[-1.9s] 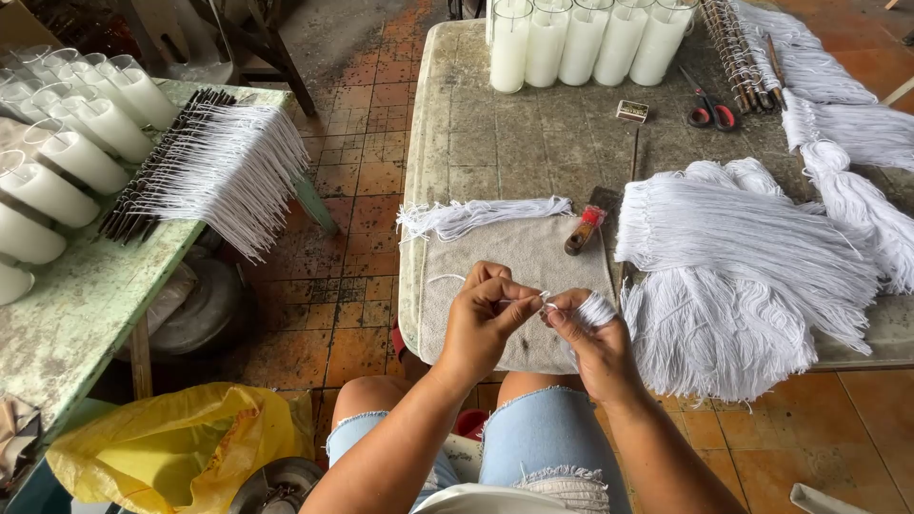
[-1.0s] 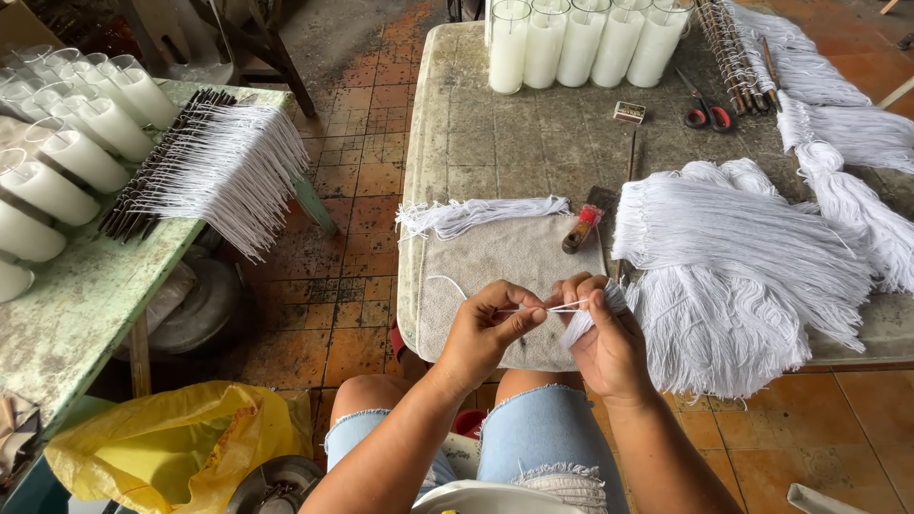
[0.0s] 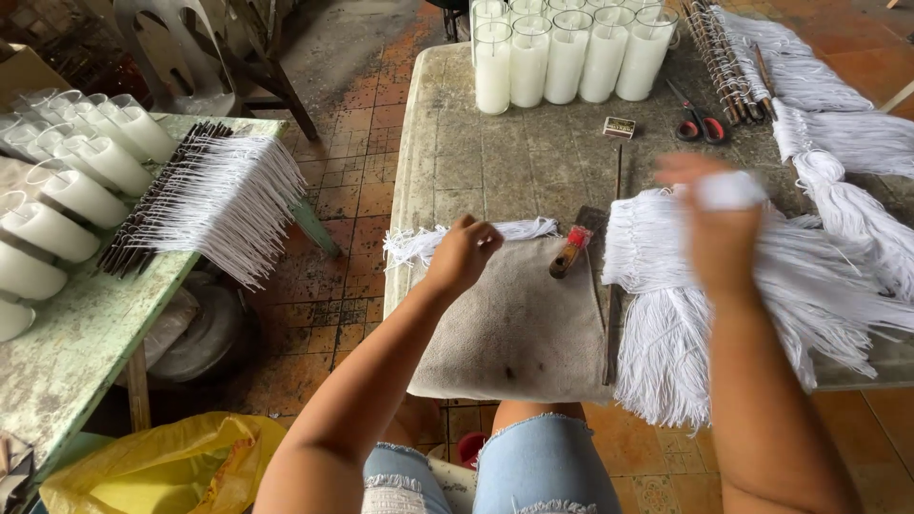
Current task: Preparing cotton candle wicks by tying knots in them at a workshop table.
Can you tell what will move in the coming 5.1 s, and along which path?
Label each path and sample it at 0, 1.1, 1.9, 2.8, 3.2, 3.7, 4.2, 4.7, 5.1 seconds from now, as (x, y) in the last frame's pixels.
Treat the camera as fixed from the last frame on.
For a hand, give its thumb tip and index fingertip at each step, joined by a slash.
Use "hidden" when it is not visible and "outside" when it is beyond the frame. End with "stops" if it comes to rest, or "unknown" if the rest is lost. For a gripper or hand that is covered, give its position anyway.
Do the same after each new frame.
bunch of knotted white cotton wicks: (725, 193) (549, 231) (645, 324) (656, 353) (660, 351) (670, 343) (604, 328) (573, 331) (546, 349)
single white cotton wick: hidden (126, 392) (530, 269) (540, 348) (531, 284) (540, 292) (514, 327) (524, 321) (517, 314)
left hand: (499, 245)/(495, 244) outside (479, 274)/(481, 265) (464, 371)/(463, 370) (451, 280)/(450, 283) (450, 273)/(443, 273) (488, 303)/(496, 299) (525, 334)/(522, 329) (506, 319)/(508, 315)
right hand: (693, 187)/(692, 185) (516, 257)/(534, 207) (652, 276)/(651, 276) (714, 285)/(710, 286) (710, 286)/(706, 285) (704, 290)/(708, 291) (563, 322)/(567, 322) (537, 318)/(533, 321) (524, 326)/(524, 320)

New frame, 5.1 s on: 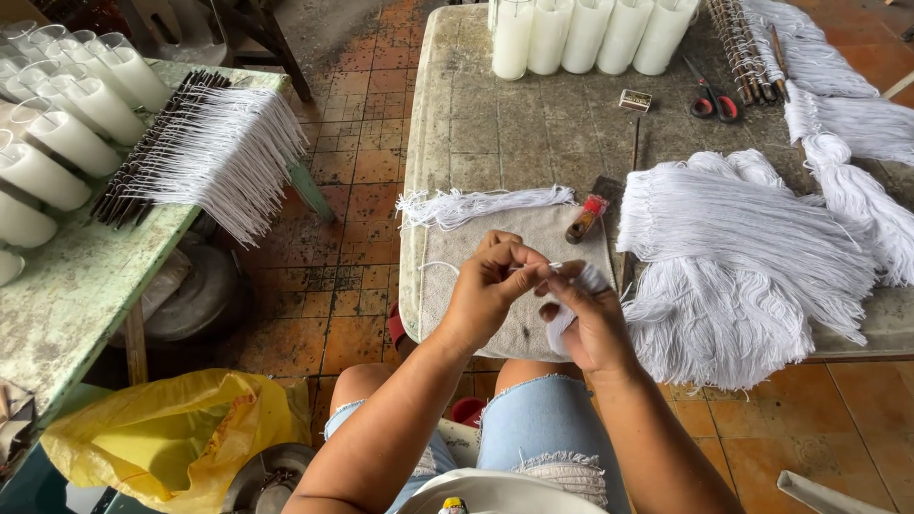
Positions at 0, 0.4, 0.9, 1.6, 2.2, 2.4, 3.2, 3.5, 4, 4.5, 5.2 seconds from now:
bunch of knotted white cotton wicks: (574, 303) (603, 285) (607, 282) (702, 266) (567, 195) (566, 200) (598, 181) (589, 225) (660, 285) (665, 310) (666, 318)
single white cotton wick: (551, 267) (550, 283) (551, 270) (595, 259) hidden hidden hidden hidden hidden hidden hidden
single white cotton wick: hidden hidden hidden hidden hidden hidden hidden (312, 254) (568, 236) (545, 285) (536, 276)
left hand: (545, 269)/(545, 266) (551, 283)/(546, 279) (550, 277)/(545, 274) (540, 279)/(541, 281) (494, 198)/(483, 201) (499, 198)/(492, 198) unknown
right hand: (554, 280)/(554, 275) (565, 275)/(561, 281) (572, 269)/(566, 274) (795, 204)/(786, 185) (534, 211)/(549, 181) (529, 219)/(550, 183) (559, 194)/(572, 170) (543, 251)/(548, 202) (678, 231)/(683, 236) (707, 240)/(703, 246) (733, 235)/(727, 258)

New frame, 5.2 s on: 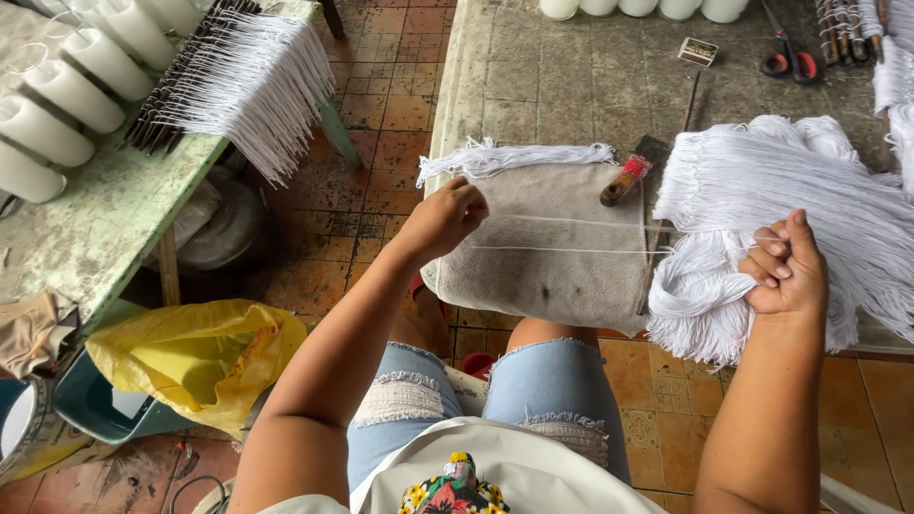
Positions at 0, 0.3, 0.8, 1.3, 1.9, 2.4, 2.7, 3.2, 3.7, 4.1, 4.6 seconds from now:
bunch of knotted white cotton wicks: (703, 293) (702, 291) (726, 284) (640, 230) (632, 233) (572, 278) (612, 231) (623, 229) (597, 239) (603, 231) (765, 205)
single white cotton wick: (568, 236) (565, 246) (563, 219) (473, 222) (568, 212) (599, 257) (582, 191) (582, 202) (593, 206) (579, 201) (635, 211)
left hand: (485, 212)/(481, 214) (476, 236)/(472, 236) (471, 231)/(471, 227) (577, 211)/(595, 185) (563, 213)/(560, 211) (591, 249)/(593, 245) (575, 189)/(572, 191) (574, 204)/(572, 207) (592, 202)/(591, 203) (588, 193)/(584, 194) (582, 224)/(580, 227)
right hand: (797, 209)/(785, 233) (772, 213)/(773, 228) (812, 209)/(824, 197) (591, 215)/(600, 202) (581, 205)/(609, 175) (573, 230)/(550, 219) (585, 200)/(597, 195) (585, 200)/(598, 199) (633, 191)/(621, 208) (563, 250)/(579, 240) outside

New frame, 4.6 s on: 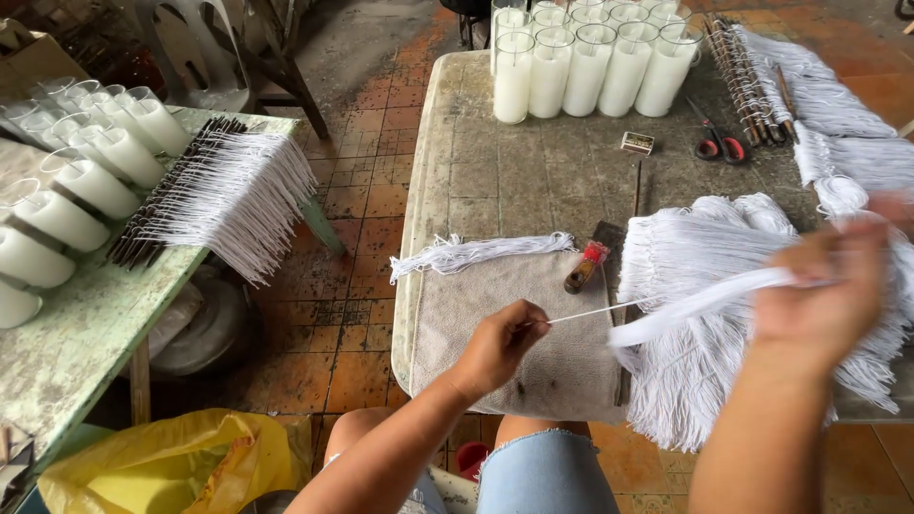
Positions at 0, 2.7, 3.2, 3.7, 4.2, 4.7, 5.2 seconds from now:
bunch of knotted white cotton wicks: (714, 296) (527, 339) (583, 366) (660, 351) (654, 353) (654, 356) (651, 359)
single white cotton wick: hidden (450, 358) (505, 352) (540, 317) (548, 317) (543, 321) (536, 331)
right hand: (839, 236)/(841, 238) (493, 328)/(491, 299) (538, 323)/(533, 317) (708, 269)/(700, 273) (726, 276)/(717, 277) (716, 279)/(707, 281) (689, 286)/(685, 291)

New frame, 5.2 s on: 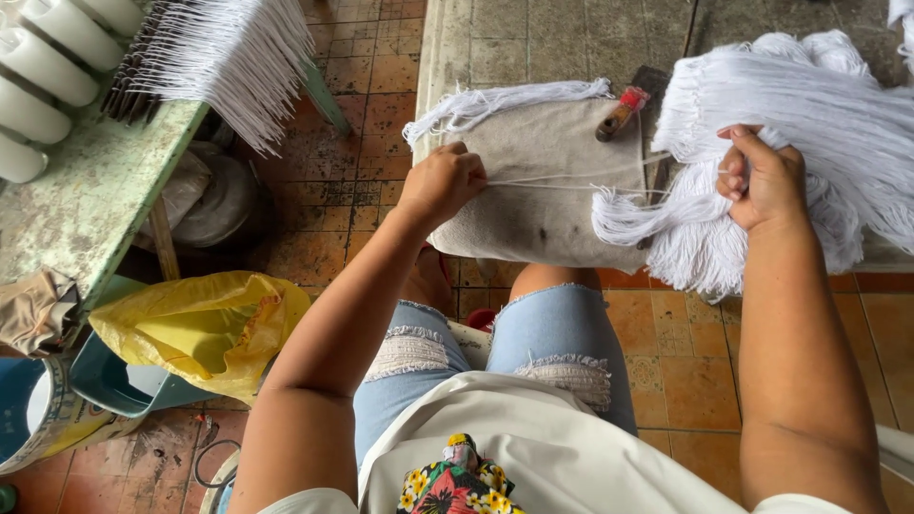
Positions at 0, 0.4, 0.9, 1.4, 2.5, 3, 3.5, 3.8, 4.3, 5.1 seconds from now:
bunch of knotted white cotton wicks: (674, 211) (761, 179) (665, 128) (599, 197) (648, 125) (598, 151) (731, 94) (614, 73) (586, 107) (601, 76)
single white cotton wick: (557, 181) (562, 128) (592, 133) (571, 142) (588, 117) (575, 125) (592, 106) hidden hidden hidden
left hand: (483, 181)/(475, 182) (459, 151)/(452, 145) (618, 144)/(624, 116) (600, 155)/(600, 156) (587, 119)/(583, 118) (587, 121)/(589, 129) (523, 132)/(525, 133) (503, 114)/(503, 115) (493, 102)/(490, 100) unknown
right hand: (733, 129)/(727, 135) (849, 76)/(858, 74) (604, 125)/(604, 127) (589, 131)/(574, 140) (603, 113)/(599, 118) (568, 171)/(572, 97) outside (589, 79)/(587, 52) (548, 129)/(582, 72) (562, 96)/(590, 54)

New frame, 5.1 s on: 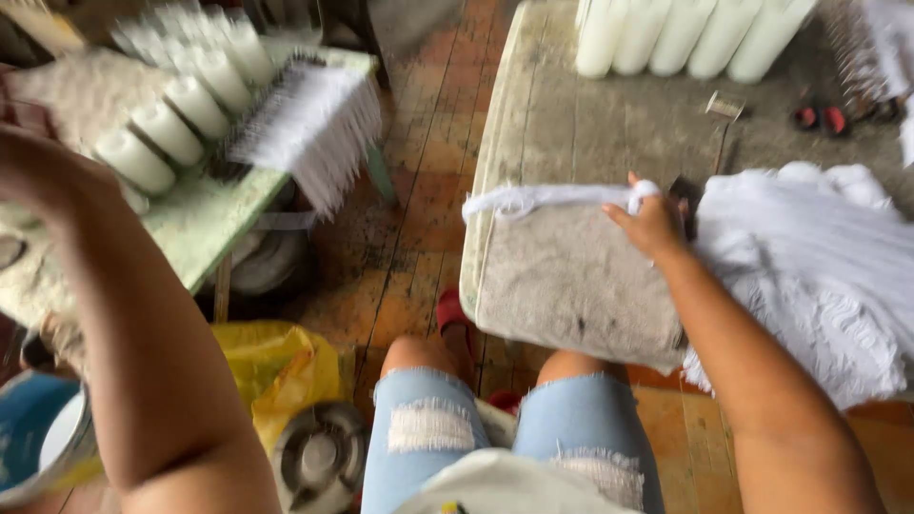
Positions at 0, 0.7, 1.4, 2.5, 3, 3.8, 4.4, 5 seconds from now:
bunch of knotted white cotton wicks: (641, 194) (656, 275) (749, 298) (740, 310) (736, 307) (683, 286) (632, 265) (632, 264)
single white cotton wick: hidden hidden (655, 229) (601, 246) (601, 259) (612, 211) (565, 242) (592, 244)
right hand: (606, 207)/(631, 175) (627, 259)/(622, 256) (783, 242)/(772, 246) (768, 257)/(772, 261) (771, 258)/(772, 262) unknown

